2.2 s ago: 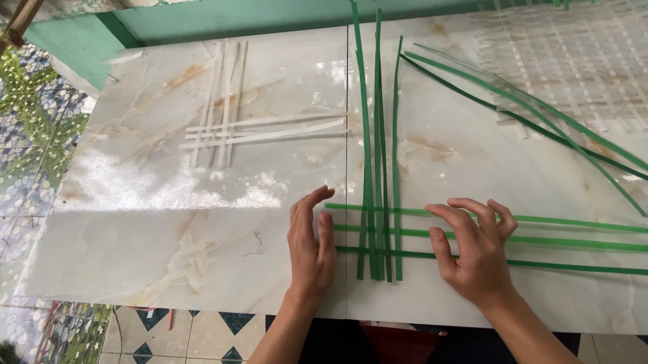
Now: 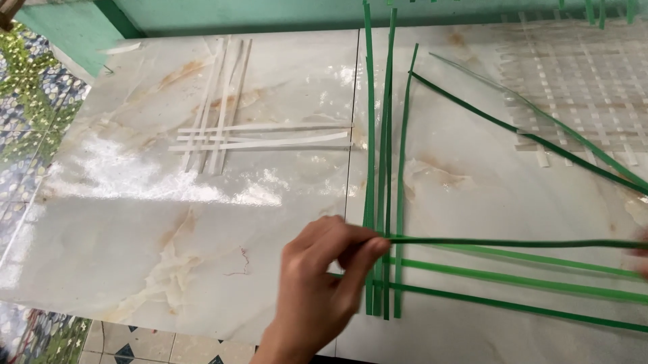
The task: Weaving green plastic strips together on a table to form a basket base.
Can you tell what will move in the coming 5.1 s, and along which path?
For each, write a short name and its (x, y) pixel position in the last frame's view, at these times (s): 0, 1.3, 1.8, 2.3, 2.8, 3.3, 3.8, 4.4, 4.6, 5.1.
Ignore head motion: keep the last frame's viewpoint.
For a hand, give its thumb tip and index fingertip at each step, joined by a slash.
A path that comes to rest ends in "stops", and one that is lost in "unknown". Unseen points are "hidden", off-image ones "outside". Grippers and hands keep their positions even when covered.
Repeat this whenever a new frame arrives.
green plastic strip: (516, 243) (469, 224) (467, 204) (464, 204) (451, 203) (450, 191) (446, 184) (446, 192) (449, 192) (430, 196)
woven lattice of green strips: (385, 263) (385, 263) (385, 263) (383, 248) stops
left hand: (382, 240)/(378, 250) (407, 255)/(385, 198) (406, 254)/(384, 199) (406, 254)/(384, 200) (408, 255)/(370, 193) (408, 255)/(374, 194) (409, 257)/(371, 193) (408, 257)/(373, 198) (410, 257)/(375, 201) (410, 257)/(380, 205)
right hand: (577, 258)/(592, 268) (485, 221)/(474, 232) (484, 200)/(473, 211) (476, 200)/(467, 213) (463, 200)/(466, 219) (470, 189)/(471, 206) (462, 181)/(465, 192) (461, 190)/(450, 200) (461, 189)/(448, 198) (443, 193)/(432, 201)

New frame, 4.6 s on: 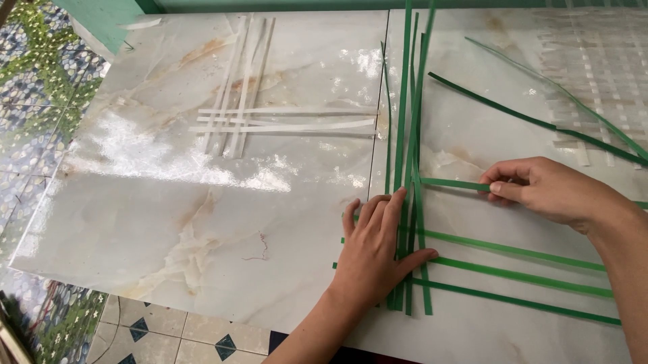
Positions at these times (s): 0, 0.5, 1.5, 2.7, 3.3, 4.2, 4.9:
green plastic strip: (484, 187) (464, 190) (493, 178) (519, 228) (522, 230) (520, 232) (527, 231)
left hand: (436, 253)/(403, 193) (437, 252)/(408, 197) (437, 250)/(406, 195) (433, 251)/(408, 211) (435, 251)/(407, 213) (426, 247)/(407, 208) (429, 247)/(407, 207)
right hand: (493, 185)/(478, 194) (474, 188)/(461, 196) (468, 177)/(460, 180) (435, 215)/(426, 210) (437, 212)/(430, 209) (428, 226)/(413, 205) (429, 222)/(419, 209)

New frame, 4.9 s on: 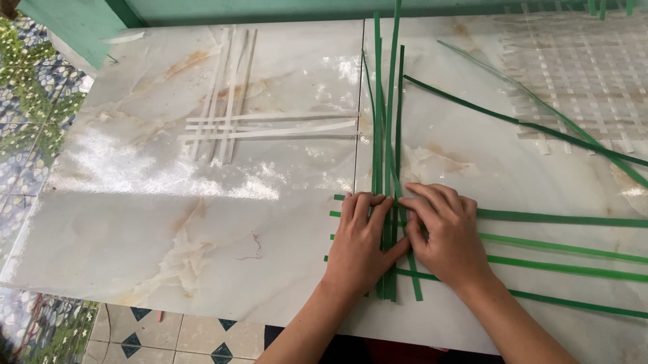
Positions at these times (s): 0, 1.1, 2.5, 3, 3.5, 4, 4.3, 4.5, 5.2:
woven lattice of green strips: (393, 231) (391, 231) (392, 244) (393, 246) (394, 248) (386, 240) stops
left hand: (411, 237)/(388, 201) (411, 233)/(387, 201) (391, 225)/(389, 202) (394, 227)/(389, 202) (394, 227)/(391, 206) (399, 260)/(395, 213) (400, 263)/(396, 215) (402, 265)/(396, 215) (403, 274)/(397, 215)
right hand: (409, 214)/(399, 202) (406, 186)/(413, 178) (397, 242)/(402, 189) (396, 257)/(398, 194) stops

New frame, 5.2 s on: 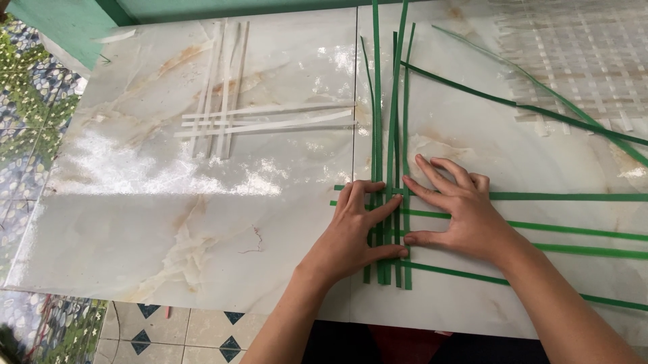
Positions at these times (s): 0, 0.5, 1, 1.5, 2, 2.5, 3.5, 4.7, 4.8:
left hand: (406, 258)/(398, 201) (408, 258)/(399, 200) (381, 202)/(393, 183) (364, 263)/(362, 180) (364, 256)/(365, 187) (389, 274)/(386, 197) (382, 279)/(381, 197) (343, 247)/(355, 220) (347, 252)/(359, 231)
right hand: (400, 245)/(402, 182) (401, 244)/(402, 180) (420, 281)/(426, 189) (427, 278)/(434, 176) (430, 266)/(438, 172) (394, 280)/(395, 193) (394, 280)/(402, 191) (454, 259)/(463, 178) (453, 258)/(459, 183)

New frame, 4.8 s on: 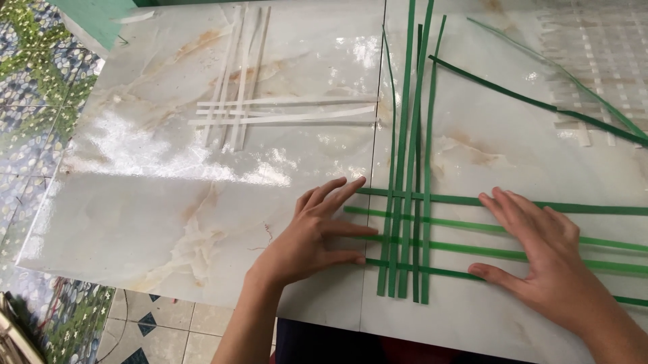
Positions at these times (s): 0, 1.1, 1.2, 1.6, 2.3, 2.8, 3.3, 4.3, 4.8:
woven lattice of green strips: (406, 237) (403, 238) (403, 237) (404, 239) (401, 239) (401, 239) (400, 239) (405, 250) (405, 250)
left hand: (363, 258)/(376, 237) (366, 259)/(374, 237) (367, 260)/(375, 239) (389, 249)/(391, 212) (385, 252)/(390, 214) (386, 250)/(392, 207) (385, 250)/(390, 208) (374, 290)/(386, 268) (354, 284)/(358, 260)
right hand: (476, 272)/(490, 193) (467, 273)/(461, 217) (467, 274)/(461, 217) (423, 269)/(428, 205) (397, 258)/(394, 217) stops

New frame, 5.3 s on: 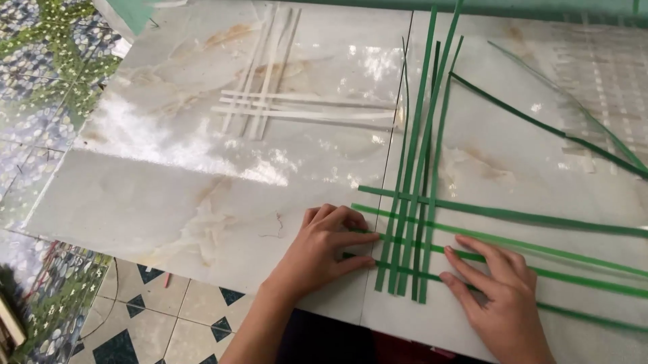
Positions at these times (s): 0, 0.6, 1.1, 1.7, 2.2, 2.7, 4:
dark green plastic strip: (565, 135) (565, 135) (565, 135) (580, 141) (589, 182) (613, 282) (542, 77)
left hand: (374, 261)/(378, 238) (373, 247)/(379, 225) (363, 220)/(370, 203) (365, 220)/(372, 207) (367, 222)/(373, 209) (468, 310)/(461, 279) (439, 230)/(434, 215)
right hand: (445, 278)/(444, 252) (446, 262)/(451, 232) (607, 170)/(608, 150) (595, 154)/(591, 149) outside unknown

